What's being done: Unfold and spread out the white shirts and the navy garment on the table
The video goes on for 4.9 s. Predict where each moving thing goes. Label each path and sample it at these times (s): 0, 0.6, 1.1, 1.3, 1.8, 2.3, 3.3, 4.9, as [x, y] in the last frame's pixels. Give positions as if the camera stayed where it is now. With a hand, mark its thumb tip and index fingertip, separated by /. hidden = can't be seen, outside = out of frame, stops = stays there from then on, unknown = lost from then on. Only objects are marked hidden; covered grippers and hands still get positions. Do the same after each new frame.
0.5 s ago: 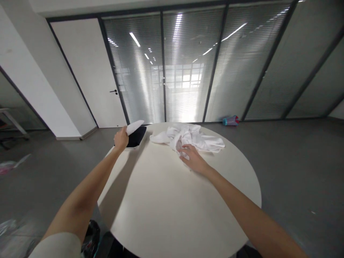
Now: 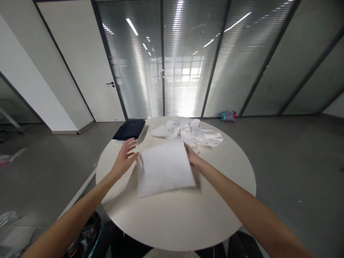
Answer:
white shirt: [164, 168] [170, 169] [163, 163] [161, 164] [171, 166] [161, 173] [171, 190] [168, 179]
left hand: [141, 151]/[136, 140] [152, 179]/[160, 175] [119, 153]/[112, 145] [123, 152]/[122, 145] [150, 172]/[151, 166] [156, 236]/[159, 244] [160, 159]/[164, 159] [155, 151]/[156, 158]
right hand: [173, 148]/[171, 142] [175, 152]/[174, 148] [190, 139]/[191, 136] [178, 156]/[177, 149] [227, 138]/[224, 134] [177, 163]/[170, 158] [166, 171]/[163, 163] [226, 121]/[224, 122]

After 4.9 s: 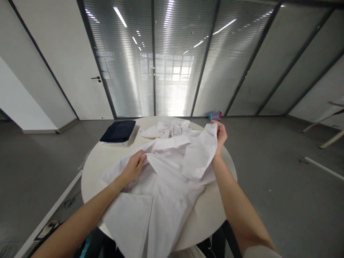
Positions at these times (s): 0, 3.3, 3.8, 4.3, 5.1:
white shirt: [160, 183] [190, 136] stops
navy garment: [118, 131] [160, 149] [162, 159] [160, 173] [164, 176]
left hand: [147, 154]/[147, 160] [142, 138]/[143, 134] [166, 173]/[164, 148] [125, 140]/[128, 128] [142, 160]/[152, 153]

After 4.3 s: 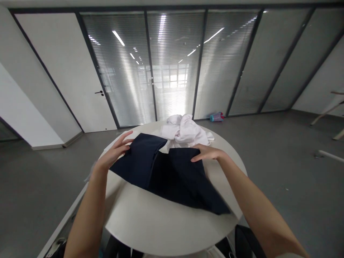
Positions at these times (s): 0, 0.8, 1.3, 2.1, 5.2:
navy garment: [168, 174] [172, 177] [175, 175] [171, 171] [182, 130]
left hand: [131, 143]/[133, 132] [149, 163]/[158, 156] [114, 151]/[116, 147] [168, 177]/[168, 165] [137, 145]/[137, 146]
right hand: [192, 161]/[187, 157] [177, 159]/[183, 162] [212, 157]/[213, 161] [179, 159]/[175, 141] [175, 134]/[173, 125]

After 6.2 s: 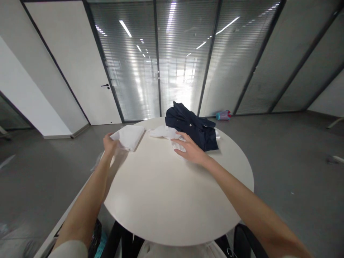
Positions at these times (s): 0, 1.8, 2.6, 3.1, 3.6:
white shirt: [128, 137] [159, 170] [168, 175] [174, 174] [176, 202]
left hand: [119, 140]/[114, 134] [114, 147]/[114, 139] [163, 193]/[166, 190] [159, 169]/[158, 167] [134, 254]/[153, 238]
right hand: [176, 150]/[170, 141] [209, 147]/[212, 149] [173, 181]/[165, 175] [180, 151]/[174, 147] [165, 178]/[161, 161]

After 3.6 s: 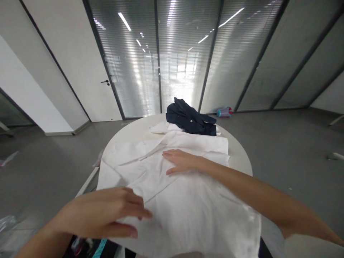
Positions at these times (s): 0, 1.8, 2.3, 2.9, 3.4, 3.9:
navy garment: [190, 119] [190, 119] [190, 119] [190, 119] [190, 119] [188, 140]
white shirt: [177, 193] [160, 183] [219, 101] [178, 123] [182, 124] [170, 124]
left hand: [138, 238]/[155, 225] [154, 136]/[161, 136] [147, 130]/[148, 125] [159, 142]/[160, 144] [178, 114]/[171, 99] [166, 124]/[163, 111]
right hand: [166, 172]/[162, 156] [166, 179]/[167, 132] [222, 88]/[249, 72] [180, 124]/[186, 116] [207, 108]/[204, 108] [187, 126]/[189, 126]

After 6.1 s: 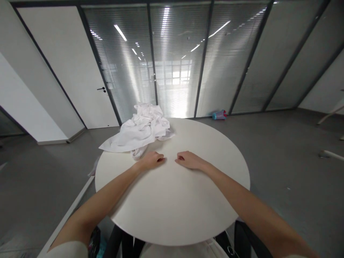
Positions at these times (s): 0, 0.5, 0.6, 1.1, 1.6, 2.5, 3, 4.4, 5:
left hand: [164, 159]/[159, 163] [165, 158]/[158, 162] [165, 158]/[158, 162] [165, 157]/[159, 162] [166, 164]/[169, 155] unknown
right hand: [176, 160]/[182, 163] [176, 161]/[182, 163] [176, 161]/[182, 164] [177, 161]/[182, 164] [179, 154]/[176, 147] [183, 184]/[174, 165] [183, 184]/[174, 165] [176, 158]/[180, 160] [182, 152]/[183, 158]

